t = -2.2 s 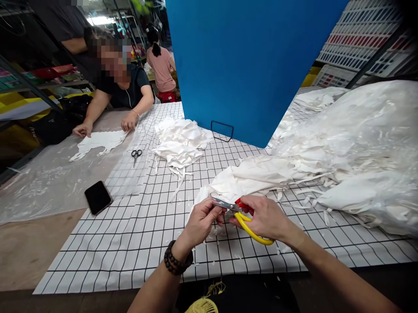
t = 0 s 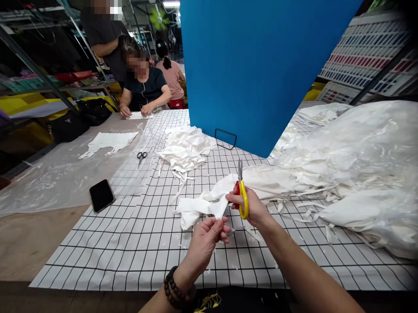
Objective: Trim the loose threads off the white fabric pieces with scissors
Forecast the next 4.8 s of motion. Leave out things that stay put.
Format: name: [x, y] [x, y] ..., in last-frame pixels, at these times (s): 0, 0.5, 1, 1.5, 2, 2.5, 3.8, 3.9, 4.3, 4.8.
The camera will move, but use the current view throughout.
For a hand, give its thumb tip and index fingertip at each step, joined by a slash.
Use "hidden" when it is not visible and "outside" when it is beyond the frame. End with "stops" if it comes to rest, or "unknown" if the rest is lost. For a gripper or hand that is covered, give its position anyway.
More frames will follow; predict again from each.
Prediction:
scissors with yellow and red handles: [241, 188] [232, 204] [230, 204] [242, 213] [236, 221] [234, 224] [237, 222] [250, 210] [287, 215] [275, 185]
white fabric piece with straps: [205, 207] [200, 207] [197, 209] [196, 209] [193, 211] [192, 212] [194, 210] [199, 213] [198, 198] hidden
left hand: [223, 219]/[227, 220] [213, 214]/[218, 218] [211, 213]/[216, 222] [214, 211]/[219, 215] [215, 217]/[220, 222] [214, 219]/[218, 225] [210, 215]/[216, 221] [209, 214]/[211, 217] [192, 187]/[191, 182] [239, 184]/[234, 178]
right hand: [225, 195]/[235, 194] [217, 216]/[226, 207] [216, 214]/[221, 206] [233, 224]/[241, 217] [232, 233]/[240, 222] [229, 235]/[240, 227] [229, 230]/[245, 228] [238, 221]/[250, 222] [279, 222]/[286, 226] [276, 191]/[276, 186]

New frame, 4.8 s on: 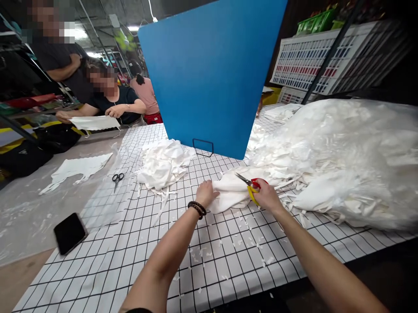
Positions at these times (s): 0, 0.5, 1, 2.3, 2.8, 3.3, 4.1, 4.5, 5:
scissors with yellow and red handles: [251, 185] [256, 165] [239, 174] [215, 205] [221, 224] [217, 230] [217, 233] [216, 234] [213, 204]
white fabric piece with straps: [230, 190] [200, 187] [192, 189] [181, 209] [172, 210] [175, 211] [172, 214] [172, 213] [176, 212]
left hand: [219, 190]/[214, 185] [162, 167]/[161, 163] [183, 150]/[181, 148] [194, 227]/[201, 232] [194, 225]/[200, 230] [200, 229]/[205, 235] [198, 233]/[203, 240] [196, 233]/[202, 238] [160, 236]/[167, 238]
right hand: [252, 190]/[252, 186] [242, 179]/[250, 175] [227, 189]/[236, 188] [202, 216]/[206, 209] [218, 242]/[224, 226] [213, 245]/[222, 230] [215, 246]/[227, 235] [210, 247]/[225, 238] [210, 217]/[213, 203]

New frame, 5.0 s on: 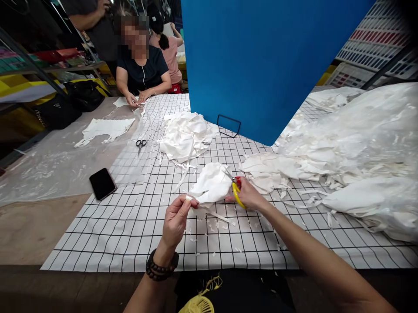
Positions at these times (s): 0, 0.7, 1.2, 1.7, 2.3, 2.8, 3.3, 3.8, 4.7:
scissors with yellow and red handles: [235, 184] [241, 167] [240, 175] [237, 190] [243, 201] [240, 205] [239, 209] [240, 209] [274, 190]
white fabric piece with straps: [212, 183] [201, 189] [204, 190] [204, 189] [200, 189] [200, 189] [200, 190] [200, 190] [207, 194]
left hand: [189, 202]/[195, 205] [224, 192]/[223, 196] [226, 205]/[227, 204] [219, 197]/[226, 200] [220, 197]/[224, 201] [224, 202]/[228, 207] [223, 204]/[229, 210] [221, 205]/[227, 210] [214, 205]/[210, 192]
right hand: [231, 196]/[235, 183] [231, 181]/[238, 175] [231, 186]/[235, 176] [223, 197]/[230, 187] [239, 215]/[246, 202] [234, 220]/[244, 207] [234, 221]/[244, 213] [233, 220]/[247, 215] [266, 200]/[273, 201]

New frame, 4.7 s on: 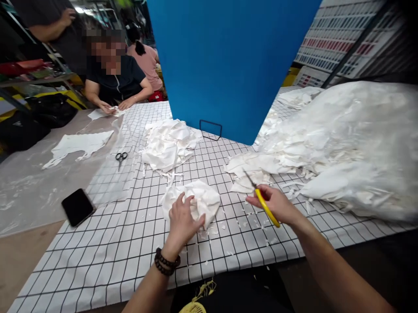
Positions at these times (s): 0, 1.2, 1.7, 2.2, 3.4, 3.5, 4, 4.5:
scissors with yellow and red handles: [257, 190] [312, 199] [245, 234] [232, 202] [239, 216] stops
white fabric piece with straps: [248, 175] [251, 180] [228, 192] [220, 197] stops
left hand: [203, 213]/[197, 199] [218, 184]/[221, 184] [234, 212]/[238, 214] [222, 213]/[225, 215] [224, 215]/[229, 217] stops
right hand: [250, 201]/[257, 200] [292, 204]/[299, 204] [237, 239]/[238, 233] [226, 208]/[228, 201] [237, 224]/[245, 217] [238, 223]/[246, 218] [238, 224]/[249, 222] [235, 226]/[247, 223]

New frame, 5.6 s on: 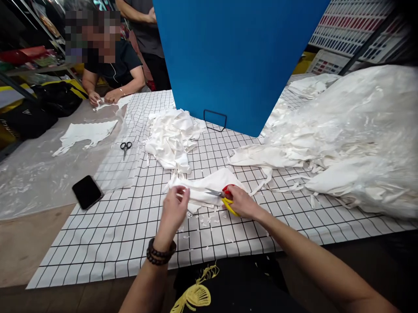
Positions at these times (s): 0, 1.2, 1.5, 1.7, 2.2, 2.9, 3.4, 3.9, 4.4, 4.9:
scissors with yellow and red handles: [224, 197] [262, 207] [258, 196] [239, 201] [252, 226] [248, 183] [247, 190] [249, 206] stops
white fabric piece with straps: [206, 190] [215, 213] [220, 212] [212, 210] [208, 209] [202, 204] [197, 206] stops
left hand: [190, 190]/[187, 189] [182, 218]/[185, 206] [203, 205]/[201, 199] [238, 223]/[236, 229] [240, 194]/[247, 201] [230, 201]/[235, 204] [227, 196]/[232, 200] [233, 202]/[238, 207] [232, 203]/[237, 211] [231, 205]/[237, 213]
right hand: [225, 203]/[228, 196] [260, 214]/[258, 208] [253, 202]/[253, 196] [240, 205]/[241, 201] [256, 213]/[252, 216] [235, 188]/[240, 183] [237, 198]/[242, 193] [246, 217]/[257, 208] [245, 217]/[256, 212] [246, 217]/[259, 213]

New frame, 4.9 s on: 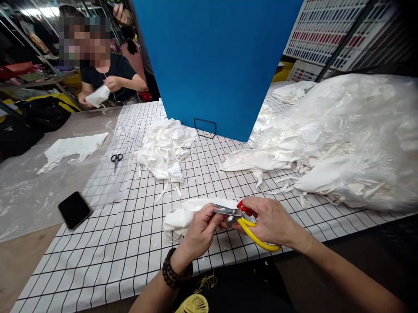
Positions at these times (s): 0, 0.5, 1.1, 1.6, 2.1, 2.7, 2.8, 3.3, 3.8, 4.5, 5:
scissors with yellow and red handles: [240, 215] [244, 215] [249, 217] [244, 217] [243, 217] [254, 201] [254, 204] [261, 174] [288, 195] [249, 180] [227, 194]
white fabric piece with straps: [189, 215] [192, 214] [194, 213] [193, 213] [192, 213] [199, 215] [202, 214] [167, 173] [167, 181] stops
white fabric piece with straps: [248, 160] [248, 160] [248, 160] [248, 160] [248, 160] [248, 160] [248, 160] [248, 160] [251, 160] [245, 165] [234, 187]
left hand: [223, 213]/[229, 220] [225, 210]/[230, 215] [224, 210]/[227, 217] [225, 212]/[228, 219] [223, 212]/[228, 219] [221, 210]/[223, 212] [218, 212]/[214, 202] [169, 162]/[163, 155] [264, 183]/[275, 194] [231, 191]/[236, 193] [212, 205]/[220, 209]
right hand: [238, 223]/[250, 218] [239, 227]/[250, 221] [245, 234]/[257, 223] [243, 228]/[251, 220] [240, 226]/[250, 221] [246, 216]/[253, 216] [250, 216]/[257, 214] [258, 179]/[263, 175] [273, 199]/[277, 203] [243, 182]/[246, 176] [221, 200]/[223, 194]

